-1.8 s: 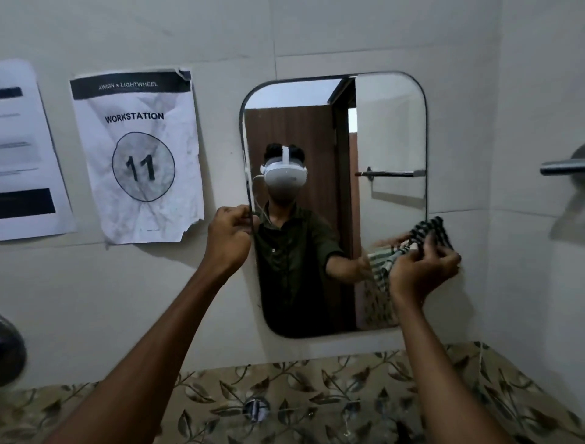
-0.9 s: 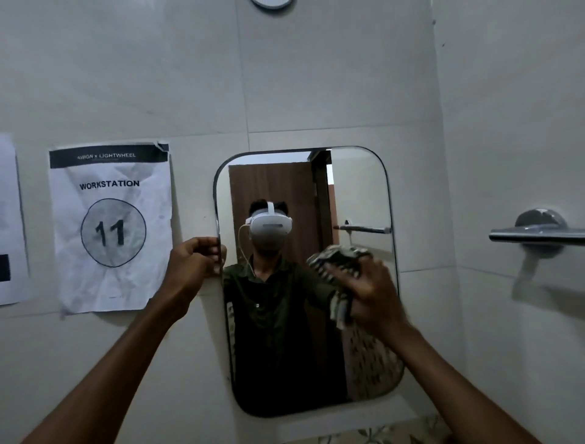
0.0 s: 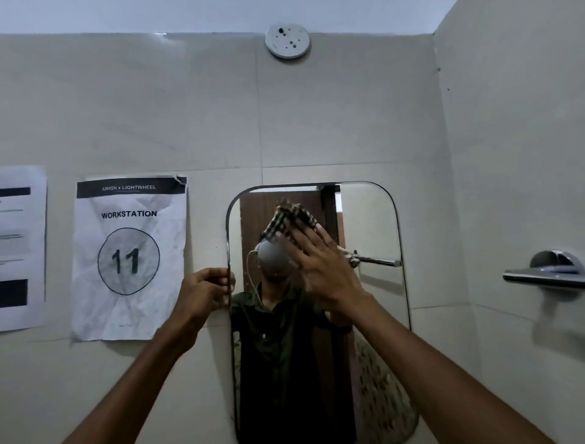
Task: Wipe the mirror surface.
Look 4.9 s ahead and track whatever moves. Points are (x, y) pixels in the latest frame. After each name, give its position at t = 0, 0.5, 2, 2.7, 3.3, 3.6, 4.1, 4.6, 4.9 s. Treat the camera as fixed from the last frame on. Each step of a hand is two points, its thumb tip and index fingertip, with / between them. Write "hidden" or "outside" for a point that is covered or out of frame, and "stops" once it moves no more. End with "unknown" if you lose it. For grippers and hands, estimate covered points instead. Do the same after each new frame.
black and white checked rag: (291, 221) (230, 256) (237, 216) (235, 365) outside outside outside outside outside
left hand: (219, 298)/(234, 278) (209, 302)/(230, 278) (208, 290)/(225, 280) (218, 317)/(228, 296) (224, 339)/(227, 308) (229, 371)/(227, 334) (228, 385)/(227, 346) outside outside
right hand: (301, 261)/(282, 230) (246, 297)/(225, 263) (248, 253)/(234, 224) (243, 418)/(223, 379) outside outside outside outside outside

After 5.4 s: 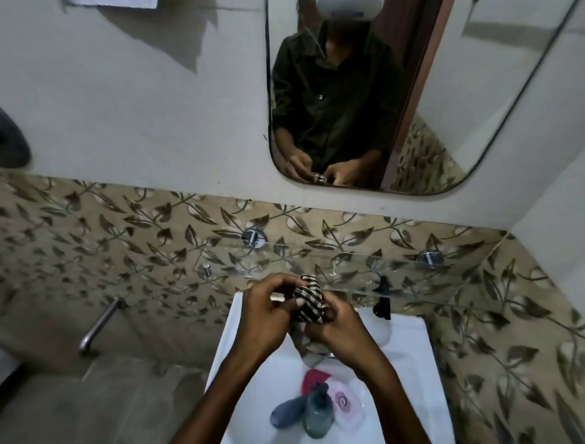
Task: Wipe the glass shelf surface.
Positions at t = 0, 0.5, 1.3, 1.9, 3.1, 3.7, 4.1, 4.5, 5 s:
black and white checked rag: (309, 302) (302, 241) (228, 256) (259, 253) (307, 254) (226, 246) (214, 247) (284, 252) (261, 245)
left hand: (297, 303)/(304, 288) (231, 284)/(236, 265) (201, 273)/(200, 270) (201, 265)/(201, 262) (236, 314)/(234, 264) (208, 302)/(214, 277) (213, 305)/(221, 282) (233, 307)/(244, 279) (251, 313)/(255, 273)
right hand: (301, 328)/(301, 295) (289, 262)/(306, 224) (240, 264)/(236, 250) (272, 270)/(269, 260) (284, 269)/(283, 240) (225, 263)/(231, 243) (224, 275)/(208, 247) (284, 274)/(283, 253) (258, 269)/(258, 253)

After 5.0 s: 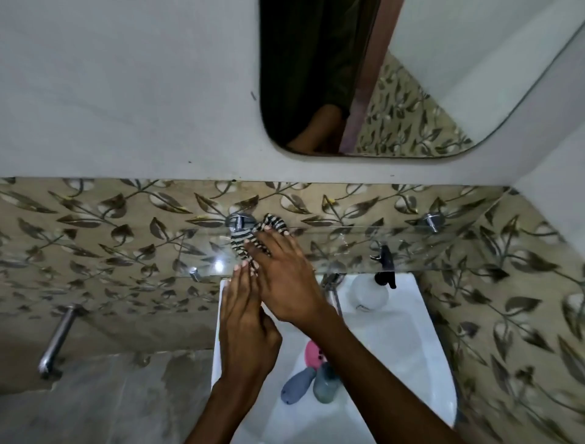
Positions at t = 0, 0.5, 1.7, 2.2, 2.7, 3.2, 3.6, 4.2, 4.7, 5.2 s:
black and white checked rag: (254, 234) (306, 234) (468, 237) (475, 235) (456, 285) (415, 267) (423, 272) (468, 262) (420, 255) (398, 257)
left hand: (257, 315)/(252, 268) (282, 312)/(289, 267) (352, 309)/(375, 264) (356, 314)/(375, 266) (357, 312)/(376, 265) (360, 311)/(376, 266) (358, 314)/(375, 265) (372, 308)/(375, 264) (346, 312)/(366, 263) (304, 317)/(319, 265)
right hand: (257, 265)/(251, 243) (303, 260)/(299, 236) (462, 250)/(462, 235) (465, 250)/(462, 237) (484, 291)/(479, 277) (451, 270)/(418, 254) (471, 274)/(424, 260) (471, 273)/(475, 262) (433, 256)/(409, 240) (414, 255)/(388, 241)

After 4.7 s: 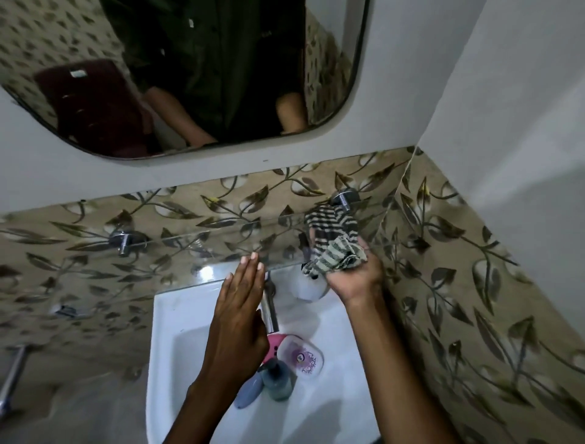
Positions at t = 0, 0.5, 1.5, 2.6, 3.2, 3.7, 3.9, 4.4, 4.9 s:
black and white checked rag: (334, 240) (310, 246) (267, 280) (238, 276) (94, 289) (92, 260) (91, 276) (88, 321) (106, 270)
left hand: (250, 318)/(261, 262) (203, 331)/(209, 274) (97, 364)/(111, 301) (104, 356)/(105, 304) (10, 358)/(16, 320) (44, 357)/(55, 309) (40, 363)/(53, 310) (40, 355)/(47, 308) (63, 349)/(57, 308)
right hand: (345, 239)/(322, 224) (322, 242)/(300, 229) (282, 267)/(257, 261) (239, 272)/(248, 264) (96, 286)/(92, 268) (104, 287)/(104, 257) (104, 303)/(102, 272) (94, 289)/(91, 291) (112, 277)/(110, 247)

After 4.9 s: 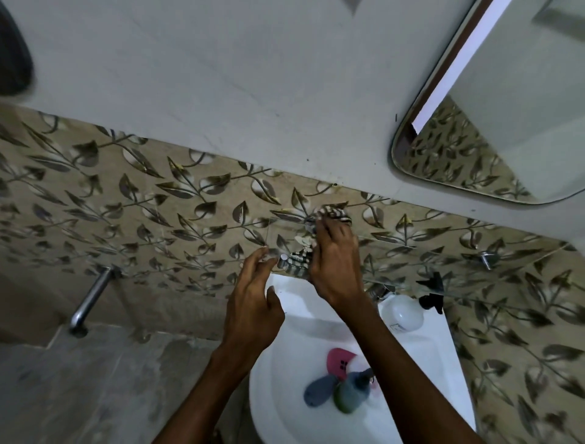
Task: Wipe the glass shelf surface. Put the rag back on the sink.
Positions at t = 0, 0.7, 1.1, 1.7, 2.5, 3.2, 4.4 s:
black and white checked rag: (311, 242) (316, 255) (304, 257) (295, 263) (328, 305) (321, 266) (418, 352)
left hand: (268, 292)/(277, 256) (270, 293)/(280, 256) (272, 294)/(279, 256) (270, 296)/(276, 256) (267, 304)/(270, 267) (270, 300)/(277, 253) (392, 379)/(399, 368)
right hand: (318, 249)/(318, 224) (328, 247)/(321, 232) (313, 243)/(307, 224) (309, 250)/(302, 225) (338, 312)/(341, 290) (337, 272)/(321, 254) (430, 341)/(425, 330)

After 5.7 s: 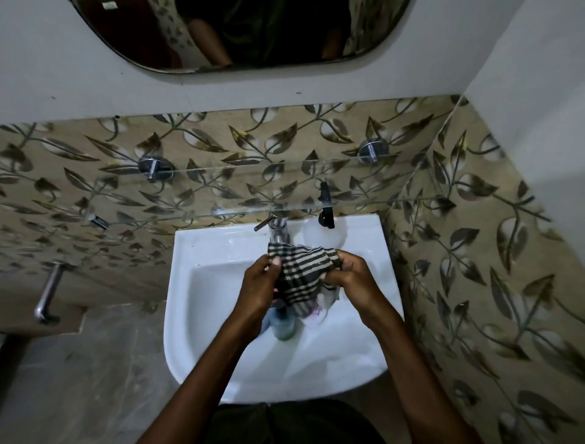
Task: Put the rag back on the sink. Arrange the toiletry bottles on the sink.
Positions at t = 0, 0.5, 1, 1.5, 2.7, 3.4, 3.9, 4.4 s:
black and white checked rag: (303, 273) (351, 300) (370, 223) (366, 226) (349, 236) stops
teal pump bottle: (283, 323) hidden hidden hidden (237, 332) (212, 319) (137, 202) (130, 169)
small blue-grey bottle: (265, 323) (265, 323) (265, 323) (265, 323) hidden (260, 313) (201, 185) (187, 174)
left hand: (281, 260)/(290, 260) (341, 312)/(332, 303) (342, 261)/(351, 236) (346, 283)/(350, 246) (246, 349)/(233, 321) (221, 337)/(203, 309) (144, 230)/(107, 183) (144, 199)/(107, 159)
right hand: (323, 279)/(315, 266) (355, 308)/(345, 301) (375, 265)/(376, 239) (363, 277)/(366, 238) (270, 342)/(255, 317) (255, 318)/(256, 311) (177, 194)/(176, 172) (163, 177)/(168, 160)

